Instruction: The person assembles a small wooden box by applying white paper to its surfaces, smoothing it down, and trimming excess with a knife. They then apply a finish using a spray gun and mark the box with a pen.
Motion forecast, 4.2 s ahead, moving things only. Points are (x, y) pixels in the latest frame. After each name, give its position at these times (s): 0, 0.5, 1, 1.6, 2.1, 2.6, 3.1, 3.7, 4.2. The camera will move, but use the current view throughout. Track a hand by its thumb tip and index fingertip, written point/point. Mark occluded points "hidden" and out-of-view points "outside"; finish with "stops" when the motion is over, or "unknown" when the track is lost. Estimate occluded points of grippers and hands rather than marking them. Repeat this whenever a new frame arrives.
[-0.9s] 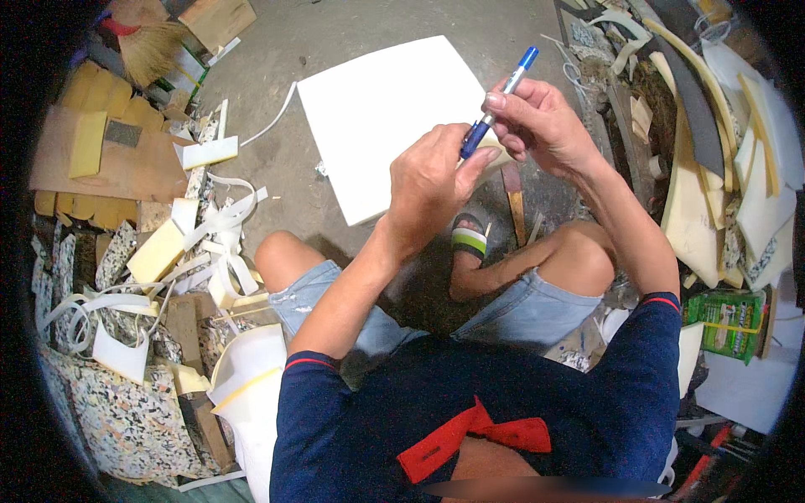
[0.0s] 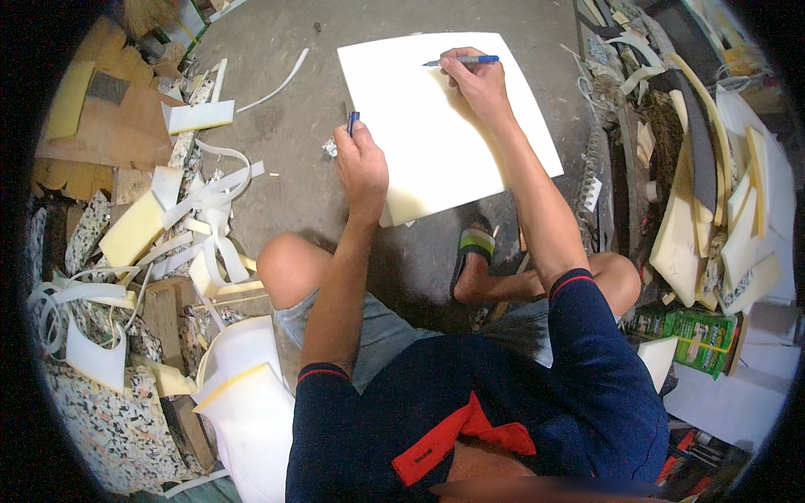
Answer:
blue and silver marker pen: (462, 60) (446, 62) (443, 63) (479, 61) (467, 64) (471, 62) (484, 66) (493, 67) (492, 67)
left hand: (362, 121)/(358, 132) (381, 127)/(363, 132) stops
right hand: (444, 63)/(443, 65) (430, 63)/(430, 65) (432, 62)/(430, 64) (460, 56)/(458, 57) (452, 64)/(453, 66) (459, 62)/(457, 64) (467, 63)/(469, 65) (483, 61)/(481, 61) (481, 61)/(480, 61)

